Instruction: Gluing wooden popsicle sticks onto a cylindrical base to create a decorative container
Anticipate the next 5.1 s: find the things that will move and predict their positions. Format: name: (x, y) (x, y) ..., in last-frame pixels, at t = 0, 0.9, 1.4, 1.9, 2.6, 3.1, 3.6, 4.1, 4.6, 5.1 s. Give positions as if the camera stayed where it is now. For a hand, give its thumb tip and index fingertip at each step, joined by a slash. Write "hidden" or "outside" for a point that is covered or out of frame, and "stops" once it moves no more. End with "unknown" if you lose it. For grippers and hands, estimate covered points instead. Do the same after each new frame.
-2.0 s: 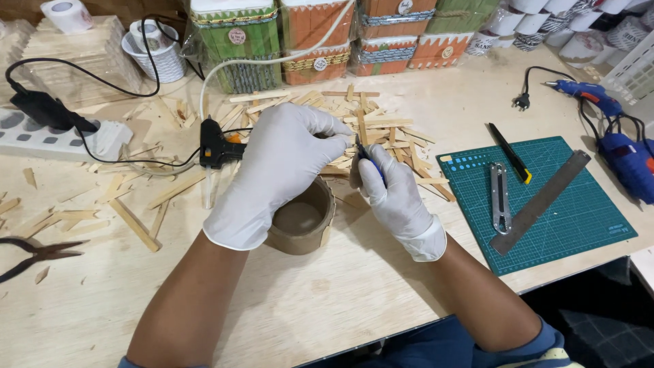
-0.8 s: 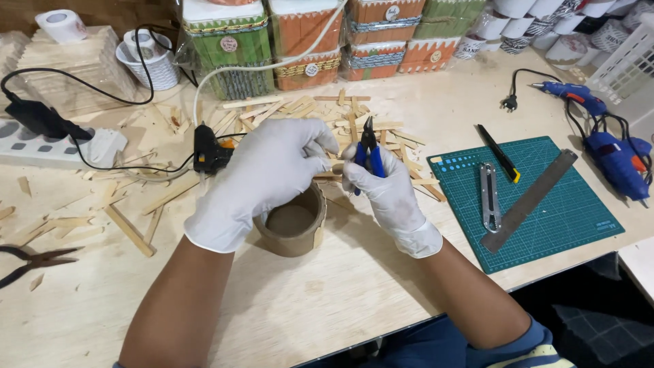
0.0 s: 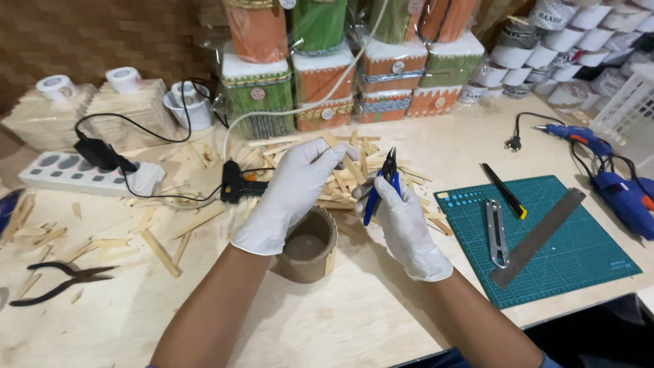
blue-handled flush cutters: (385, 181) (372, 173) (376, 174) (377, 175) stops
wooden popsicle stick: (344, 157) (320, 142) (348, 150) (359, 150) (363, 154) (365, 154) (363, 156) (367, 162) (361, 157) (364, 156)
left hand: (354, 146)/(359, 159) (315, 122)/(340, 131) (347, 147)/(353, 153) (353, 152)/(357, 156) (361, 157)/(368, 159) (360, 158)/(369, 159) (361, 160)/(370, 161) (363, 165)/(370, 168) (358, 159)/(367, 161) (363, 161)/(374, 164)
right hand: (374, 178)/(369, 178) (386, 167)/(366, 177) (385, 187)/(369, 172) (388, 178)/(364, 178) (384, 181)/(370, 191) (385, 180)/(370, 192) (382, 179)/(369, 191) (385, 182)/(378, 202) (384, 184)/(368, 177) (384, 184)/(367, 183)

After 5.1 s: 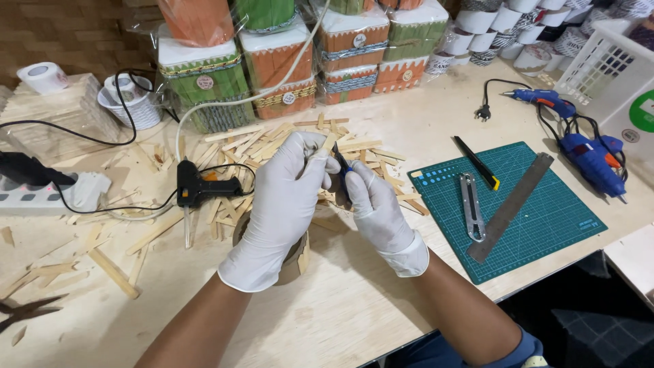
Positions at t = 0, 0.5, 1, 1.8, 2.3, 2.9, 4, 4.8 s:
wooden popsicle stick: (326, 147) (331, 150) (331, 150) (321, 149) (326, 148) (328, 150) (308, 141) (322, 149)
left hand: (325, 153)/(337, 155) (324, 157)/(333, 160) (325, 158)/(330, 161) (321, 152)/(330, 156) (323, 155)/(334, 156) (325, 156)/(336, 158) (300, 140)/(314, 141) (321, 153)/(322, 155)
right hand: (352, 174)/(335, 174) (352, 174)/(343, 187) (348, 175)/(343, 189) (344, 177)/(345, 181) (347, 174)/(347, 180) (346, 173)/(346, 161) (345, 173)/(347, 174) (344, 178)/(347, 173)

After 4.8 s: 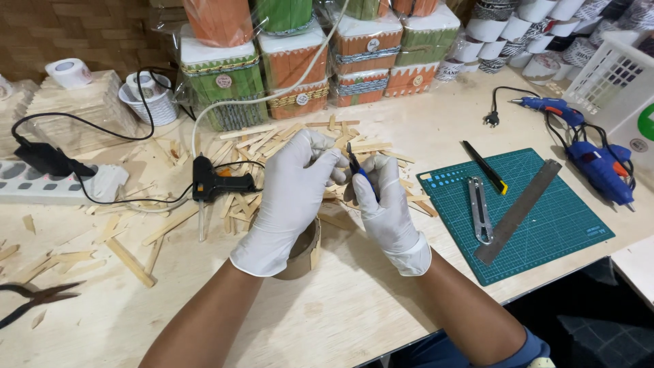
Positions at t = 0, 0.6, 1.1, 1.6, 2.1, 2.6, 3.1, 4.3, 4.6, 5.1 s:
right hand: (357, 177)/(359, 172) (354, 176)/(356, 180) (356, 175)/(358, 177) (355, 175)/(349, 166) (357, 174)/(350, 175) (356, 173)/(355, 180) (350, 176)/(344, 176) (350, 179)/(349, 171) (351, 178)/(346, 172) (351, 178)/(347, 164)

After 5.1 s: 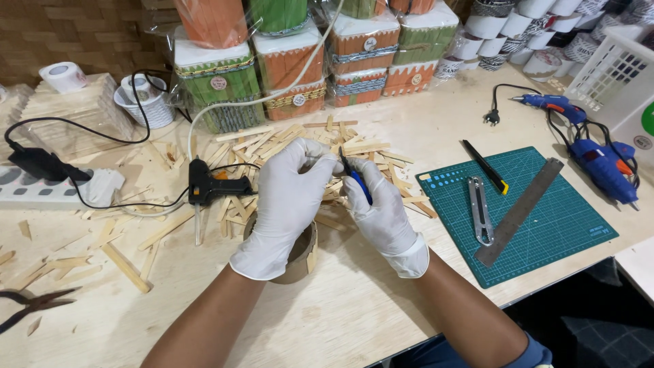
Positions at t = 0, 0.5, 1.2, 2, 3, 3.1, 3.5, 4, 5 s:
blue-handled flush cutters: (352, 174) (351, 174) (353, 176) (354, 175) (347, 172) (348, 172) (353, 168) (333, 224) (333, 240)
wooden popsicle stick: (333, 149) (332, 153) (329, 156) (328, 161) (324, 157) (324, 156) (323, 160) (276, 134) (314, 173)
left hand: (334, 160)/(336, 160) (334, 162)/(338, 159) (337, 164)/(339, 158) (334, 167)/(337, 161) (331, 164)/(334, 158) (330, 164)/(333, 158) (328, 165)/(329, 159) (274, 117)/(266, 108) (283, 141)/(296, 140)
right hand: (346, 180)/(343, 166) (348, 179)/(346, 168) (347, 179)/(341, 168) (348, 177)/(347, 184) (345, 178)/(338, 182) (344, 178)/(339, 182) (349, 174)/(343, 183) (326, 245)/(336, 210) (330, 194)/(335, 198)

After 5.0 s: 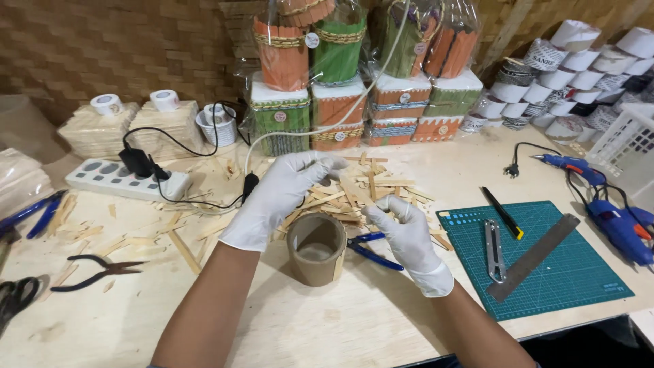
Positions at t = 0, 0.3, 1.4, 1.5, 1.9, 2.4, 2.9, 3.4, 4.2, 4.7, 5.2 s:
wooden popsicle stick: (354, 190) (311, 215) (234, 191) (239, 192) (243, 199) (241, 202) (242, 202) (242, 202) (244, 203) (244, 201) (189, 170)
black hot glue gun: (250, 185) (250, 185) (271, 152) (289, 137) (280, 177) (278, 184) (275, 184) (277, 184) (277, 188) (275, 188) (284, 170)
left hand: (336, 161)/(345, 162) (291, 195)/(296, 202) (213, 195)/(207, 187) (218, 195)/(212, 190) (229, 201)/(225, 198) (233, 202)/(230, 198) (235, 203)/(232, 199) (235, 203)/(231, 198) (238, 203)/(232, 199) (233, 202)/(228, 198) (172, 184)/(165, 181)
right hand: (363, 211)/(367, 215) (330, 220)/(340, 221) (275, 176)/(275, 156) (288, 157)/(289, 148) (288, 183)/(300, 199) (285, 192)/(301, 210) (278, 192)/(300, 214) (280, 191)/(296, 212) (282, 194)/(295, 208) (274, 197)/(280, 196) (291, 189)/(290, 172)

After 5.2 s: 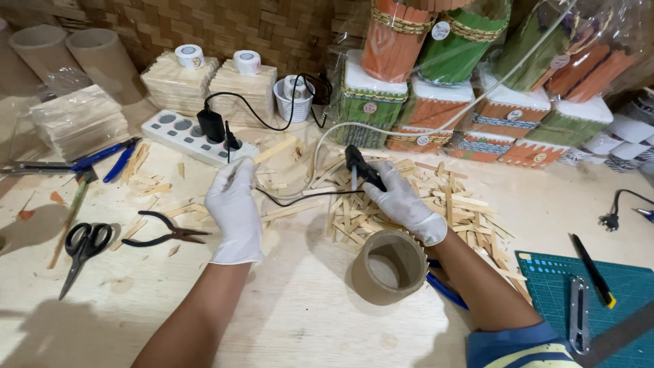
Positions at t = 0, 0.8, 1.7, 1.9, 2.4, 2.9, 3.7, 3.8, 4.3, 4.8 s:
wooden popsicle stick: (273, 151) (368, 199) (448, 330) (444, 334) (470, 322) (475, 317) (416, 312) (410, 310) (401, 313) (403, 315)
black hot glue gun: (361, 167) (322, 181) stops
cardboard cylinder partly covered with sticks: (389, 267) (389, 267) (389, 267) (389, 267) (389, 267) (386, 269) (403, 293) (402, 292) (402, 296) (405, 298)
left hand: (253, 163)/(247, 158) (338, 194)/(333, 185) (457, 297)/(462, 295) (442, 306)/(454, 294) (381, 308)/(392, 269) (380, 306)/(383, 285) (411, 331)/(411, 305) (409, 333)/(408, 304) (410, 333)/(411, 303) (413, 317)/(414, 300)
right hand: (364, 189)/(365, 170) (411, 193)/(399, 194) (451, 353)/(440, 335) (451, 361)/(441, 339) (478, 355)/(463, 343) (480, 349)/(472, 338) (437, 335)/(452, 324) (437, 332)/(446, 321) (438, 338)/(436, 323) (437, 335)/(436, 322)

